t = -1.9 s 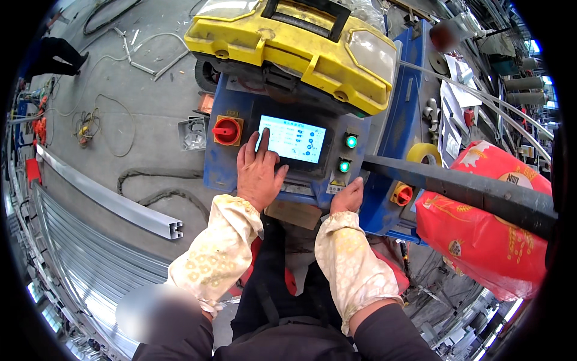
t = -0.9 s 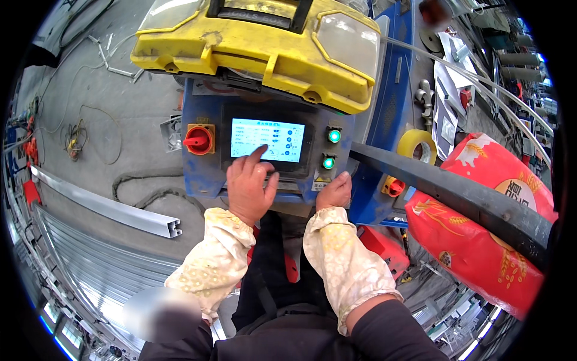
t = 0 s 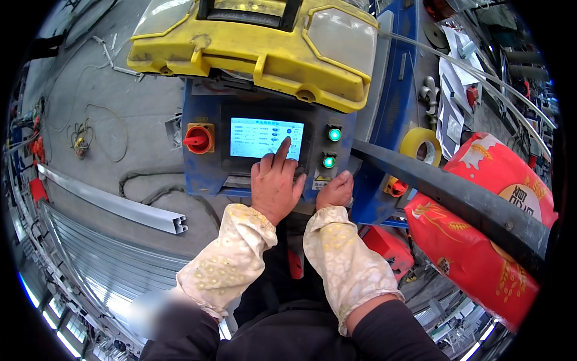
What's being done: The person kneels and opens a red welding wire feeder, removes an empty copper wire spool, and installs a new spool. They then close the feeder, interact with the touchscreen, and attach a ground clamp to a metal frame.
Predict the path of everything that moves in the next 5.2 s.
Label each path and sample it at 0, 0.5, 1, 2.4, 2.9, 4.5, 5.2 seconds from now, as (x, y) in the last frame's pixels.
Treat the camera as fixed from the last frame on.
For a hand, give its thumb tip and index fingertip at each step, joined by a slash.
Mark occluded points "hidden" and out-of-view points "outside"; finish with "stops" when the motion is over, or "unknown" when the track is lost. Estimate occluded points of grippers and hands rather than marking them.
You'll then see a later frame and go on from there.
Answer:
left hand: (300, 179)/(294, 167) (288, 187)/(281, 175) (300, 177)/(294, 164) (261, 177)/(253, 167) (279, 183)/(272, 172) (276, 182)/(270, 169) (283, 188)/(277, 175)

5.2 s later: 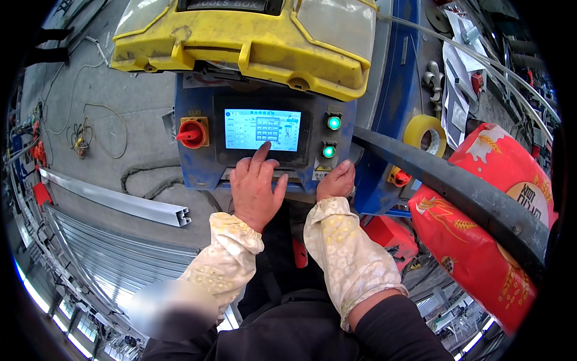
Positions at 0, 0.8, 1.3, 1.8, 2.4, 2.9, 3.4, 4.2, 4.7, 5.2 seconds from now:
left hand: (282, 180)/(275, 167) (294, 189)/(288, 174) (296, 203)/(290, 189) (296, 210)/(289, 205) (289, 227)/(281, 226) (286, 227)/(281, 222) (284, 181)/(279, 170) (290, 190)/(285, 178) (296, 195)/(292, 182) (288, 177)/(283, 162)
right hand: (344, 161)/(344, 160) (345, 161)/(345, 160) (347, 161)/(345, 161) (347, 160)/(345, 161) (345, 158)/(342, 159) (339, 161)/(342, 154) (352, 253)/(354, 249) (351, 254)/(351, 250) (349, 256)/(349, 251) (354, 258)/(353, 254)

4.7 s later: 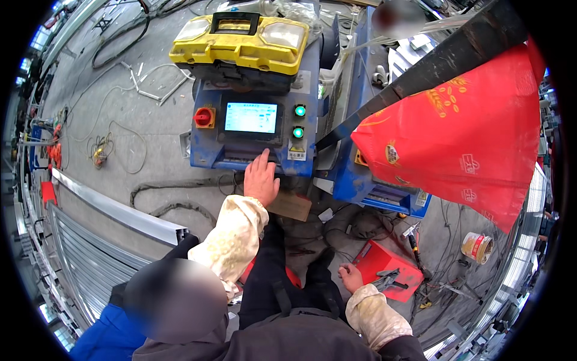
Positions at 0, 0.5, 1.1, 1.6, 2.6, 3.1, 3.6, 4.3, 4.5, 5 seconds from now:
left hand: (278, 181)/(274, 166) (270, 161)/(266, 147) (272, 167)/(268, 152) (275, 163)/(273, 148) outside outside unknown
right hand: (341, 269)/(341, 266) (345, 270)/(345, 268) (344, 269)/(344, 267) (344, 269)/(344, 267) (340, 264)/(341, 261) (347, 262)/(347, 259) (395, 261)/(393, 259) (391, 267)/(389, 265) (388, 266)/(387, 263) (380, 266)/(378, 262)

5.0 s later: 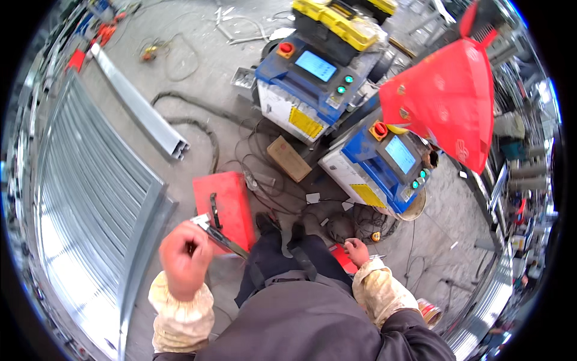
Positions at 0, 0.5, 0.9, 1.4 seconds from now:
left hand: (209, 240)/(201, 247) (274, 319)/(267, 313) (284, 324)/(281, 320) (285, 330)/(283, 328)
right hand: (347, 243)/(346, 241) (345, 212)/(345, 214) (284, 222)/(285, 220) (234, 231)/(237, 230)

